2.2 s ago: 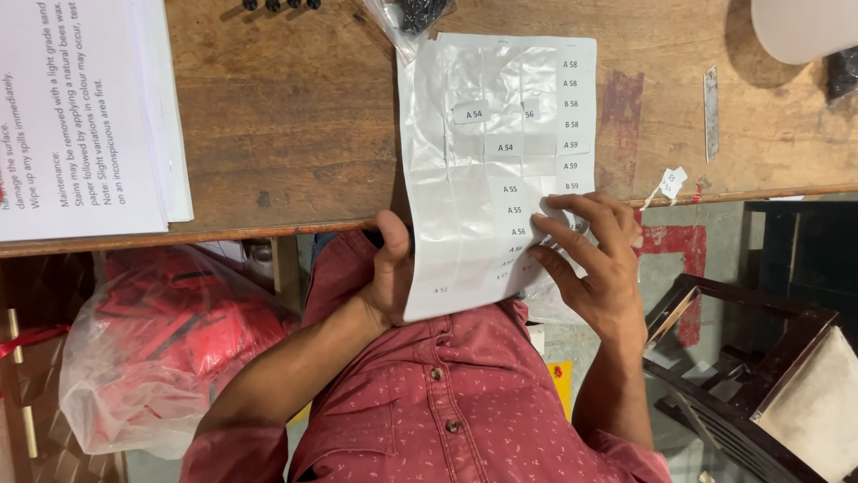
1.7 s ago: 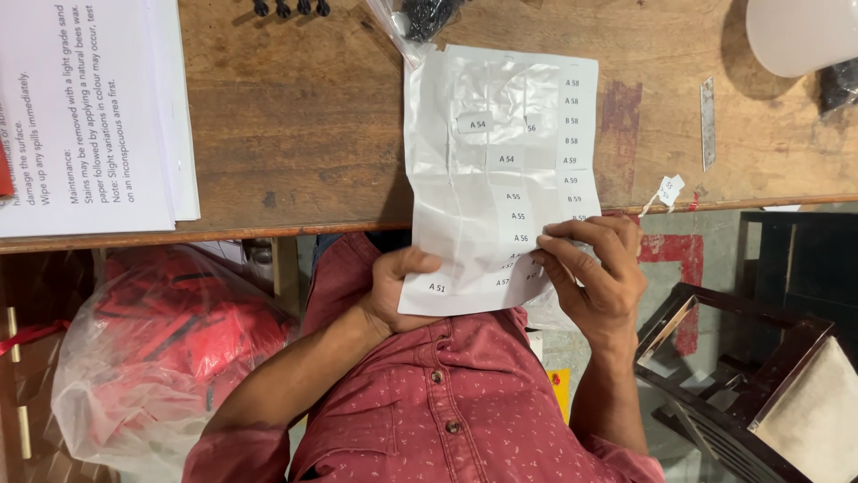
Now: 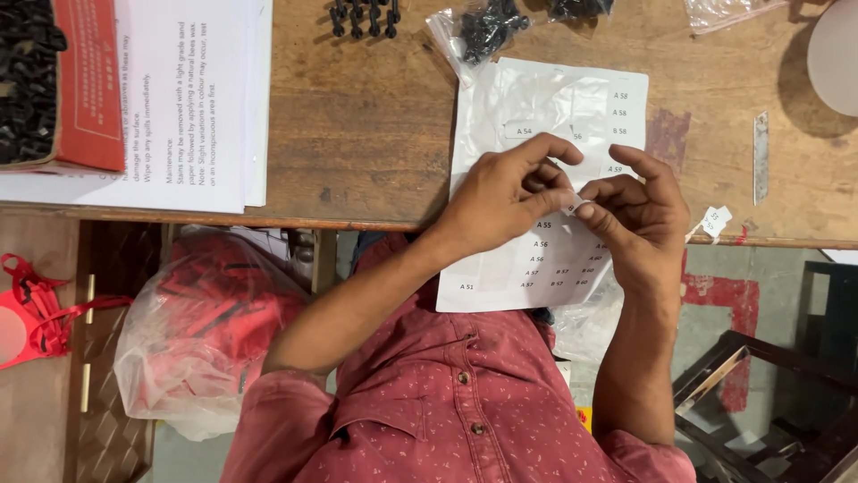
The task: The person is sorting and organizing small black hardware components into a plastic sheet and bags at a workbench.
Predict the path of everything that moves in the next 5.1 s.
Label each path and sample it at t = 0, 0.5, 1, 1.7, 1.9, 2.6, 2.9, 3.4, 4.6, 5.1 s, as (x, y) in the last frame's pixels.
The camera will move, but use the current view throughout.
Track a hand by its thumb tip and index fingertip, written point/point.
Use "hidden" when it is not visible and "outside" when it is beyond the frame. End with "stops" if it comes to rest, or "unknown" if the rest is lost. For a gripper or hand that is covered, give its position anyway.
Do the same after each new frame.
small white label sticker: (574, 204) hidden hidden (583, 207) (563, 189) (564, 181) (558, 184) (545, 170) (567, 174) (565, 173)
left hand: (569, 195)/(571, 158) (603, 186)/(616, 151) (591, 210)/(603, 184) (576, 205)/(575, 194) (563, 194)/(562, 185) (558, 195)/(569, 158) (547, 190)/(549, 126) (472, 111)/(470, 76) outside outside

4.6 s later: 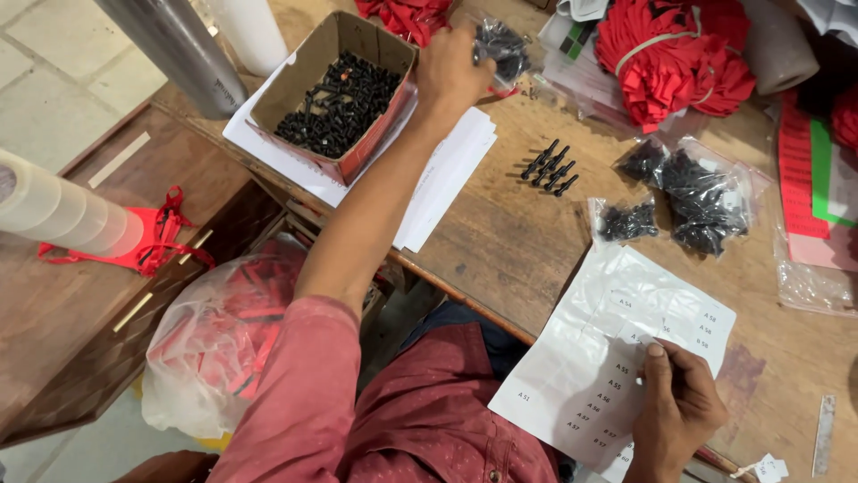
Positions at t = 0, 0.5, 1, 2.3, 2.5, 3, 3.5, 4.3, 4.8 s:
small clear bag of black screws: (500, 51) (489, 96) (639, 296) (633, 314) (627, 317) (631, 320) (630, 316) (628, 316) (622, 312)
left hand: (486, 63)/(469, 27) (499, 85)/(509, 73) (656, 288)/(662, 283) (643, 287)/(646, 314) (649, 287)/(653, 309) (643, 320)/(655, 312) (639, 304)/(658, 303) (640, 304)/(659, 299) (635, 301)/(646, 270)
right hand: (657, 348)/(660, 343) (655, 345)/(656, 341) (645, 347)/(645, 343) (651, 296)/(685, 281) (639, 302)/(646, 288) (659, 298)/(644, 296) (651, 303)/(646, 286) (646, 320)/(667, 276) (636, 308)/(650, 273)

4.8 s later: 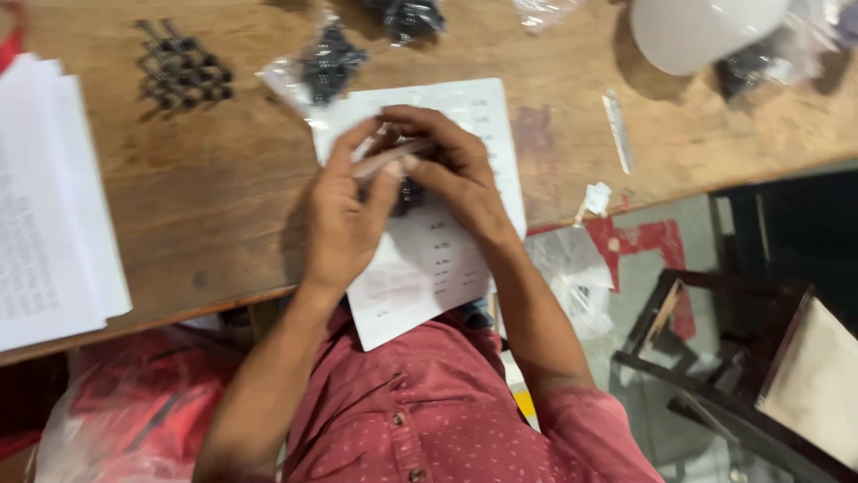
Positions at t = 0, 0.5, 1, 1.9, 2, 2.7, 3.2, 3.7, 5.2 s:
white sheet of printed labels: (422, 215) (422, 215) (422, 215) (422, 215) (422, 215) (437, 229) (430, 222) (426, 228) (433, 215)
small clear bag of black screws: (402, 181) (392, 186) (444, 60) (431, 83) stops
left hand: (398, 167)/(386, 121) (409, 169)/(393, 119) (425, 176)/(386, 113) (364, 314)/(340, 286) (376, 332)/(334, 296) (374, 337)/(406, 298) (381, 355)/(417, 356) (378, 366)/(433, 313) (396, 328)/(386, 275)
right hand: (410, 166)/(392, 120) (414, 152)/(412, 143) (498, 5)/(499, 7) (487, 211)/(483, 194) (492, 208)/(486, 194) (487, 307)/(486, 272) (474, 309)/(478, 270) (480, 306)/(479, 283) (483, 213)/(483, 190)

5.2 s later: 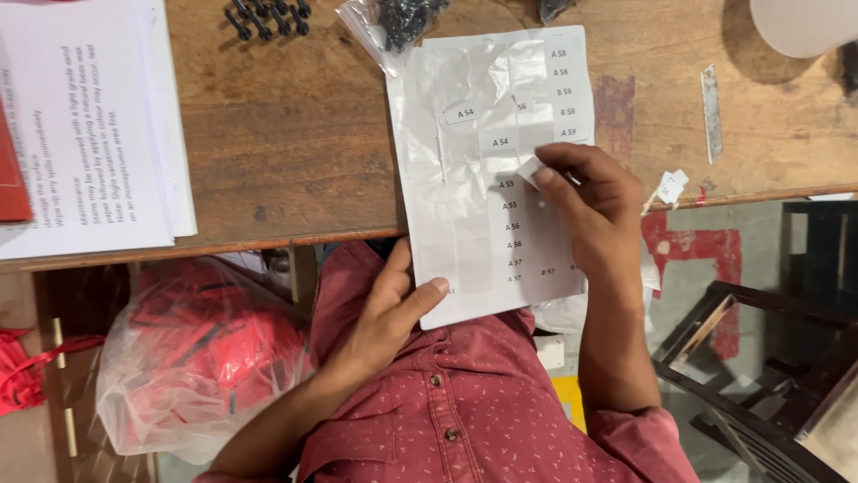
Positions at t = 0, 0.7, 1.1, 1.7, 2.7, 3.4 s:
white sheet of printed labels: (493, 174) (475, 160) stops
small white label sticker: (531, 169) (539, 177) (521, 152) (517, 154) (522, 145) (528, 145)
left hand: (441, 284)/(436, 230) (530, 169)/(535, 137) (521, 161)/(518, 132) (515, 158)/(505, 110) (505, 155)/(510, 103) outside
right hand: (550, 176)/(555, 151) (547, 182)/(574, 130) (566, 170)/(592, 145) (679, 191)/(686, 182) (538, 150)/(541, 145) (539, 145)/(542, 142)

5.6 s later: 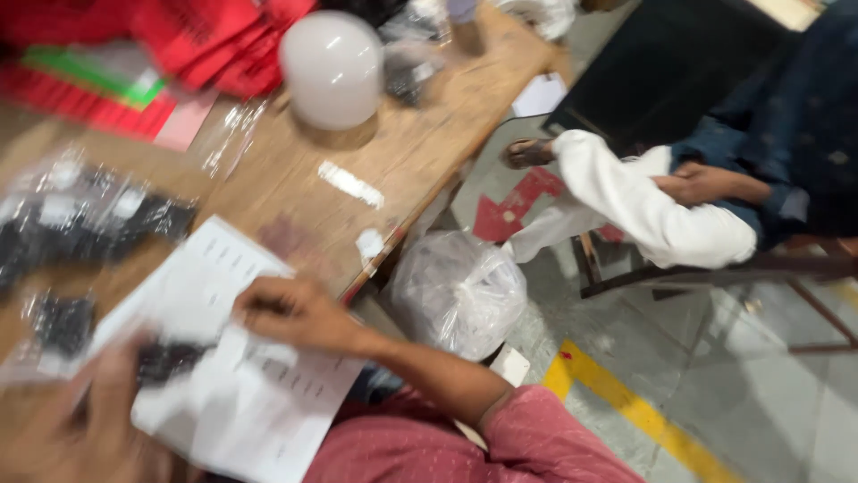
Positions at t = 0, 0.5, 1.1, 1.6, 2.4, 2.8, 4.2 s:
small clear bag of black screws: hidden (195, 321) (192, 333) (198, 327) (228, 318) (197, 331) (111, 222)
small white label sticker: (233, 335) (211, 320) hidden hidden (210, 317) hidden hidden
right hand: (246, 324)/(240, 317) (221, 316)/(218, 315) (158, 335)/(169, 286) (172, 320)/(176, 314) (190, 288)/(199, 301) (175, 340)/(149, 295) (100, 178)/(97, 150)

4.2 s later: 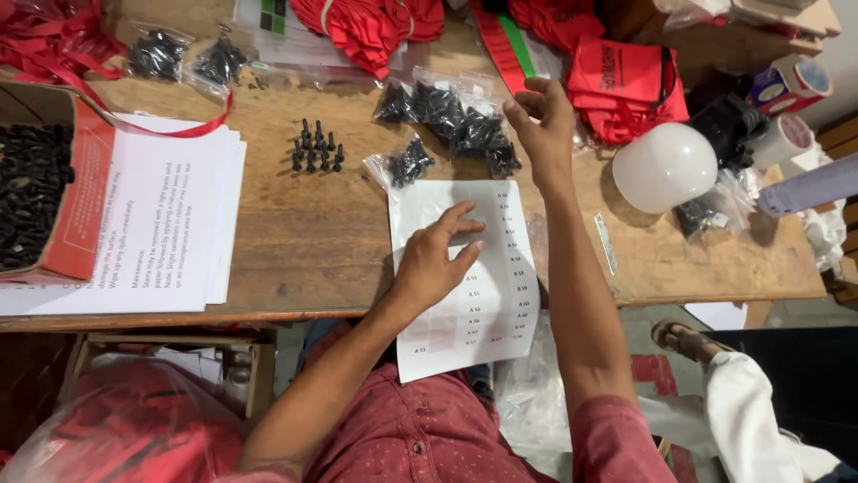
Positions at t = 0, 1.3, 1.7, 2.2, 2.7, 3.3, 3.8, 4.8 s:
white sheet of printed labels: (464, 278) (464, 278) (470, 265) (475, 266) (479, 268) (473, 281) (489, 264) (489, 264)
small white label sticker: hidden hidden hidden hidden hidden (547, 330) (523, 323) (485, 288)
left hand: (479, 246)/(472, 204) (408, 411)/(422, 367) (416, 413)/(444, 393) (422, 408)/(464, 373) (430, 332)/(465, 331) (416, 356)/(441, 358) (420, 352)/(408, 333) (477, 291)/(480, 279)
right hand: (511, 103)/(525, 87) (528, 308)/(528, 295) (512, 355)/(509, 329) (510, 353)/(511, 322) (513, 345)/(513, 335) (561, 331)/(565, 327) (526, 328)/(539, 300) (599, 308)/(615, 296)

